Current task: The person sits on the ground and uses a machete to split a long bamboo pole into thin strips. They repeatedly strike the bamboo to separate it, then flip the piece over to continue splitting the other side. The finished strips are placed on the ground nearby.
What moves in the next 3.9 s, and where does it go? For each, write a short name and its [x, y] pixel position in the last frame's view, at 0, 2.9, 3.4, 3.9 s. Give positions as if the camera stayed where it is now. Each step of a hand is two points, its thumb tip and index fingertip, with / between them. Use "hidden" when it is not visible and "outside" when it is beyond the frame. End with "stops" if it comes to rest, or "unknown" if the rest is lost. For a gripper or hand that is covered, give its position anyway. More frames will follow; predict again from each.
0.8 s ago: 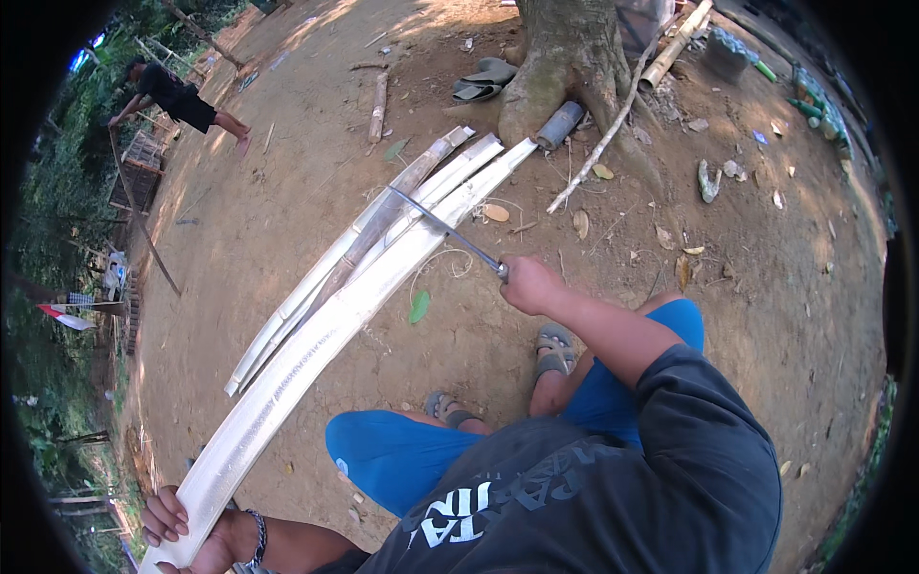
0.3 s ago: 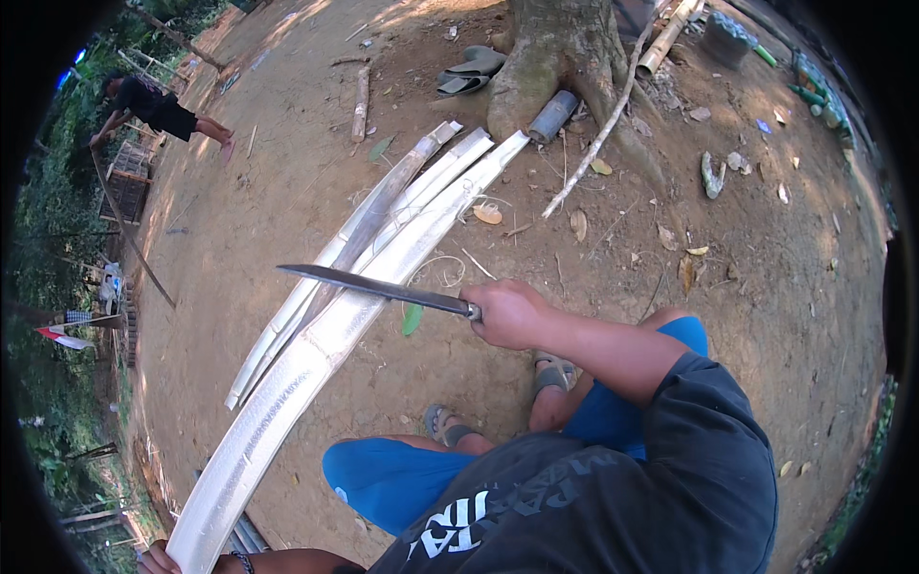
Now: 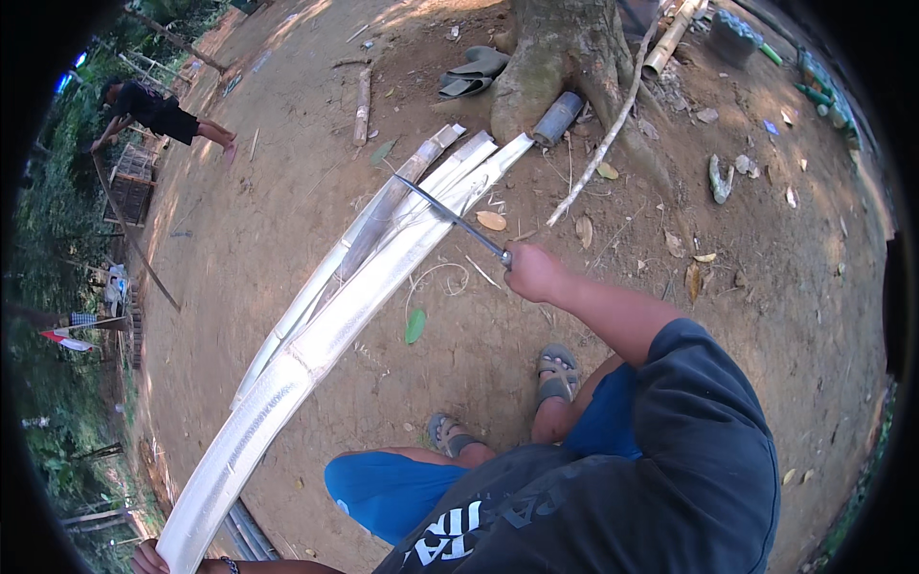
machete: [462, 224] [577, 199] [639, 116] [554, 272]
long split bamboo strip: [299, 366] hidden hidden [281, 318]
thin pale wooden stick: [622, 118] [631, 95] [626, 73] [631, 99]
right hand: [513, 274]/[509, 268] [547, 213]/[557, 219] [608, 140]/[616, 151] [554, 316]/[562, 314]

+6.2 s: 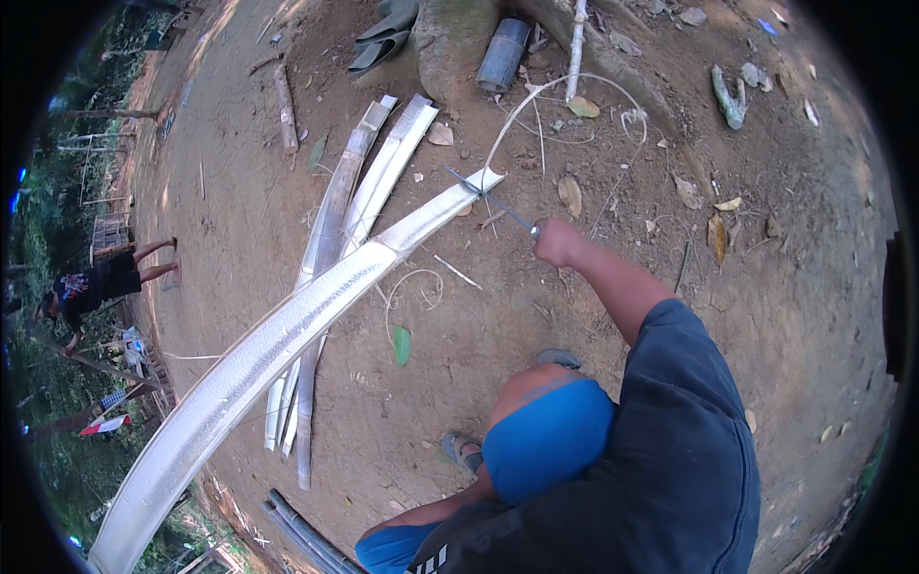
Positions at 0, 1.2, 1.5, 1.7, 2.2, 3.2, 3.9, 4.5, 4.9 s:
machete: [504, 208] [534, 207] [553, 250] [551, 278] [594, 256] outside outside outside outside
long split bamboo strip: hidden hidden [234, 415] [238, 476] [284, 532] outside outside outside outside
right hand: [541, 246]/[541, 240] [557, 250]/[562, 250] [565, 294]/[567, 295] [569, 329]/[576, 330] [618, 328]/[619, 326] outside outside outside outside

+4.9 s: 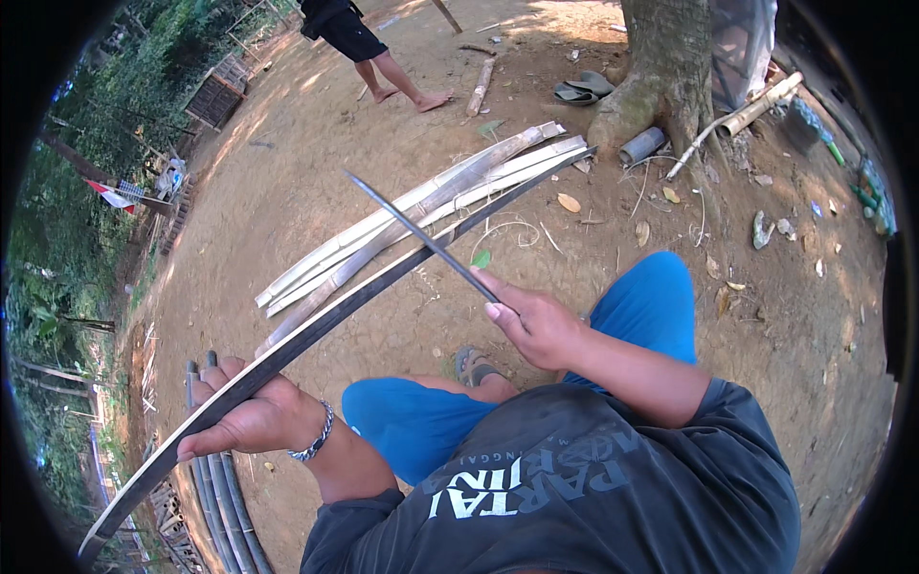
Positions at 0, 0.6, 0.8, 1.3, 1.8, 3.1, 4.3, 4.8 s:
machete: [434, 245] [393, 285] [494, 215] [446, 234] [559, 183] [448, 259] [522, 203] [499, 206]
long split bamboo strip: [297, 342] [299, 351] [301, 346] [309, 325] [317, 310] [330, 328] [348, 307] [360, 272]
left hand: [177, 455]/[219, 413] [183, 462]/[225, 422] [179, 451]/[223, 413] [177, 440]/[216, 402] [173, 425]/[216, 396] [208, 478]/[224, 421] [194, 468]/[212, 412] [161, 425]/[186, 389]
right hand: [488, 319]/[471, 274] [487, 325]/[467, 280] [528, 273]/[518, 237] [525, 267]/[512, 236] [575, 215]/[573, 201] [523, 311]/[511, 287] [564, 256]/[559, 244] [555, 250]/[550, 242]

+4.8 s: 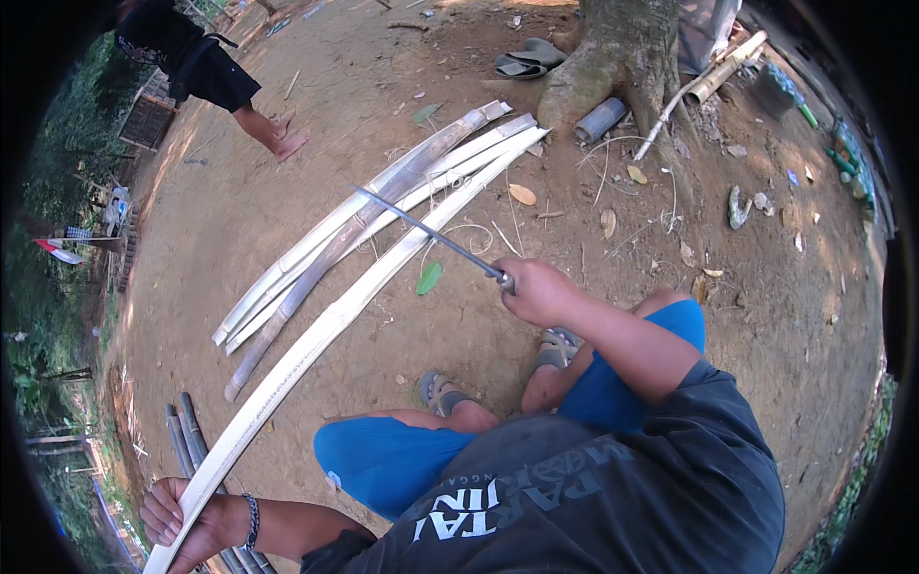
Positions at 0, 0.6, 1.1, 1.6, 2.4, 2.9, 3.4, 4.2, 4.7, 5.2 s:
machete: [442, 240] [515, 173] [475, 185] [496, 161] [429, 243] [472, 141] [416, 100] [318, 302] [381, 265] [473, 235]
long split bamboo strip: [292, 366] [297, 330] [291, 332] [286, 322] [274, 372] [181, 277] [121, 182] [214, 385] [215, 387] [222, 388]
left hand: outside/[174, 543] [128, 548]/[137, 507] [113, 524]/[126, 484] [129, 548]/[127, 505] outside/[155, 552] unknown
right hand: [515, 289]/[508, 277] [542, 221]/[539, 214] [532, 222]/[530, 215] [533, 223]/[534, 216] [505, 297]/[501, 285] [481, 253]/[496, 215] [404, 175]/[435, 185] [419, 371]/[416, 343] [461, 335]/[455, 319] [503, 314]/[500, 304]

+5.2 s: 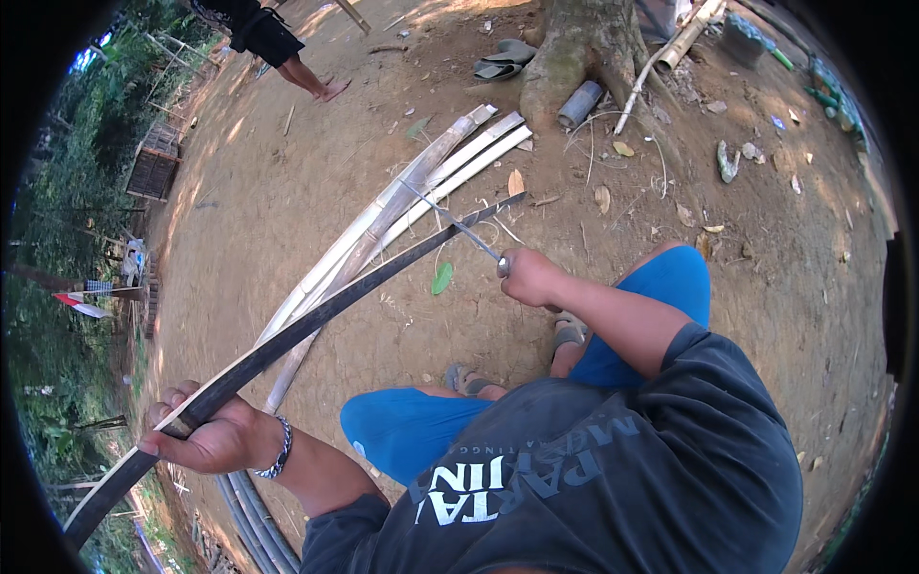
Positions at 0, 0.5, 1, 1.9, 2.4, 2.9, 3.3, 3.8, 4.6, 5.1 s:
machete: [459, 225] [436, 250] [474, 226] [406, 253] [464, 225] [445, 233] [479, 220] [545, 209] [536, 220] [455, 265]
long split bamboo strip: [251, 364] [262, 360] [274, 350] [287, 352] [287, 353] [304, 350] [324, 330] [339, 326] [291, 346] [292, 377]
left hand: [142, 444]/[160, 426] [143, 445]/[165, 424] [142, 442]/[161, 422] [149, 442]/[166, 419] [151, 439]/[169, 419] [139, 438]/[155, 424] [122, 416]/[133, 403] [122, 409]/[132, 394] [171, 475]/[174, 416] [201, 506]/[198, 437]
right hand: [498, 291]/[495, 284] [503, 294]/[499, 287] [519, 269]/[514, 264] [473, 286]/[466, 281] [503, 265]/[499, 260] [510, 252]/[508, 249] [529, 242]/[526, 239] [562, 234]/[564, 232] [526, 256]/[529, 259] [496, 313]/[494, 305]

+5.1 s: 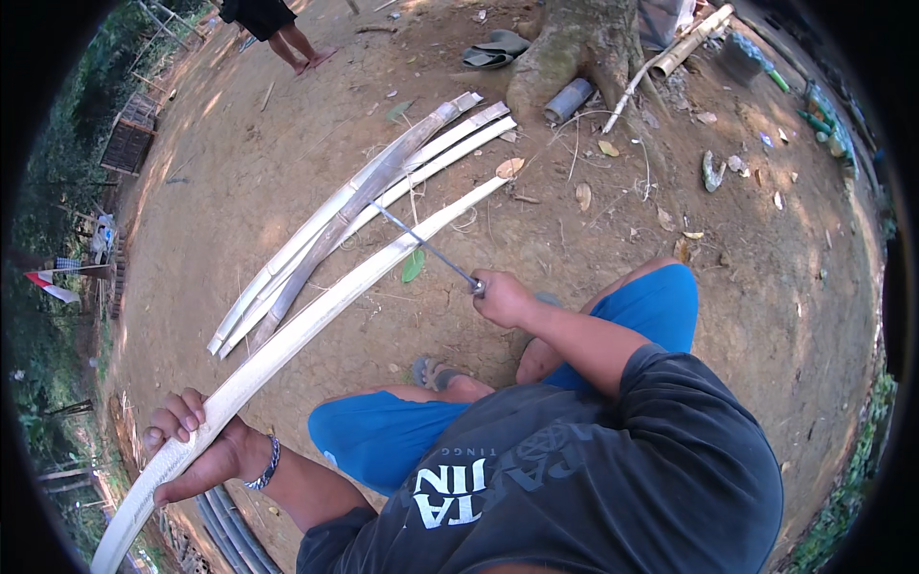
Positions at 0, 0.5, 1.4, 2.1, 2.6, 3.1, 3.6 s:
machete: [434, 251] [445, 220] [477, 197] [510, 200] [521, 202] [519, 245] [512, 236]
long split bamboo strip: [258, 367] [267, 324] [297, 292] [327, 272] [315, 282] [269, 326] [219, 429]
left hand: [167, 513]/[160, 435] [131, 470]/[139, 406] [91, 414]/[106, 383] [82, 347]/[97, 338] [97, 381]/[100, 358] [117, 492]/[96, 431] [142, 561]/[135, 516]
right hand: [473, 304]/[471, 295] [488, 265]/[485, 259] [502, 239]/[499, 235] [530, 231]/[531, 229] [536, 239]/[539, 239] [497, 275]/[497, 278] [497, 272]/[496, 275]

